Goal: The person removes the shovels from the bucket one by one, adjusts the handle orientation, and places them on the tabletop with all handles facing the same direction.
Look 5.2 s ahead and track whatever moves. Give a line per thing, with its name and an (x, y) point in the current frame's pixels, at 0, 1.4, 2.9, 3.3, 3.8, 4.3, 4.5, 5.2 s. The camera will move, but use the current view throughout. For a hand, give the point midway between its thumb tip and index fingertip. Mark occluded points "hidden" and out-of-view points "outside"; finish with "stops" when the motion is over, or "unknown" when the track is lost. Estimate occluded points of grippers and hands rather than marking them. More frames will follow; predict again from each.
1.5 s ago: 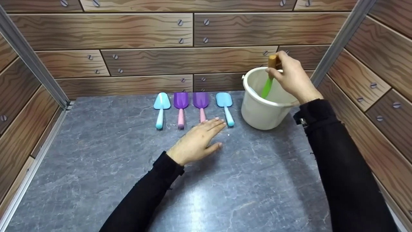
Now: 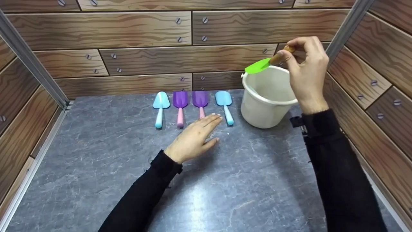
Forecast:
green shovel with wooden handle: (268, 62) (222, 100) (200, 108) (190, 105) (168, 100) (146, 97) (145, 100) (142, 102)
left hand: (226, 131) (219, 117) (208, 116) (193, 111) (171, 106) (150, 103) (147, 104) (146, 113)
right hand: (287, 53) (242, 95) (216, 115) (207, 125) (203, 133) unknown

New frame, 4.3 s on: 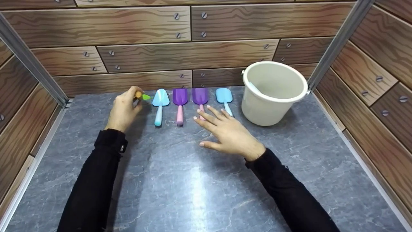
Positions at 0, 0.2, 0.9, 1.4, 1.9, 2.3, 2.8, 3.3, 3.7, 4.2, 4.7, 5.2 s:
green shovel with wooden handle: (141, 96) (140, 99) (138, 101) (139, 102) (141, 101) (136, 106) stops
left hand: (149, 101) (146, 102) (145, 111) (150, 119) (154, 120) (156, 111) (165, 106) (179, 109) (188, 110) (197, 112) (208, 117) (218, 125)

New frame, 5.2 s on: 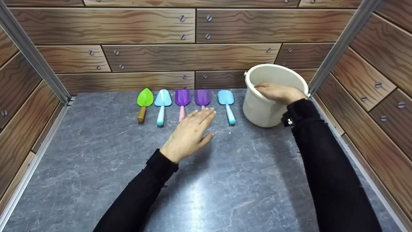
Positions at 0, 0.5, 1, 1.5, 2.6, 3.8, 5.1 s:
light blue square-bladed shovel: (255, 89) (254, 89) (254, 89) (260, 84) (272, 79) (276, 68) (263, 72)
right hand: (260, 93) (259, 100) (264, 101) (268, 93) (276, 78) (285, 60) (277, 76)

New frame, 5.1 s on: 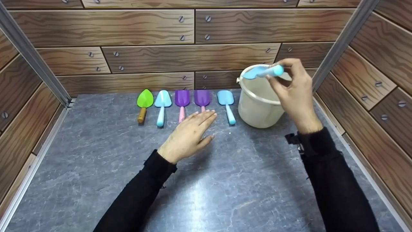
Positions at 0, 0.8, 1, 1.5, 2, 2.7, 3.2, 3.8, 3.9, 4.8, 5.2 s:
light blue square-bladed shovel: (263, 72) (238, 101) (235, 108) (227, 119) (225, 124) (224, 129) (222, 132) stops
left hand: (221, 128) (217, 132) (215, 134) (213, 139) unknown
right hand: (277, 76) (250, 109) (245, 115) (237, 126) (234, 131) (227, 142) (224, 149) (225, 153) (225, 154) (235, 119) (247, 95)

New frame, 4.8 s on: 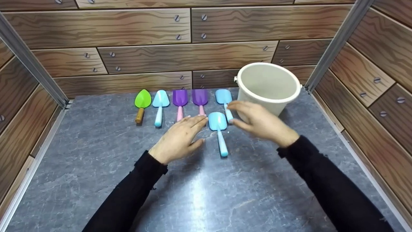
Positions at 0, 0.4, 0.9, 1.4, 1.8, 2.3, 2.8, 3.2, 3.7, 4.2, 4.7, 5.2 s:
light blue shovel: hidden hidden hidden hidden hidden hidden hidden (261, 89) (260, 82) (262, 77) (268, 65) (268, 64)
left hand: (212, 132) (216, 127) (220, 125) (221, 126) stops
right hand: (233, 118) (245, 93) (253, 86) (254, 93) (257, 104) (264, 111) (267, 103) (267, 92) (267, 77) (271, 67) (279, 58) (279, 59)

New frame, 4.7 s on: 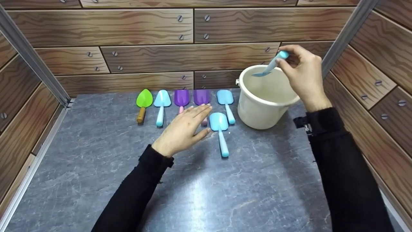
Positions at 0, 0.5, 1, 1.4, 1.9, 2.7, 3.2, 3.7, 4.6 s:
light blue shovel: (270, 66) (270, 65) (258, 71) (248, 79) (236, 88) (224, 101) (220, 107) (209, 113) (197, 125)
left hand: (217, 122) (216, 120) (217, 118) (219, 114) (223, 108) (231, 106) (226, 112) (216, 117) (206, 129)
right hand: (281, 60) (281, 60) (271, 70) (261, 78) (249, 90) (233, 104) (230, 108) (233, 115) (236, 122)

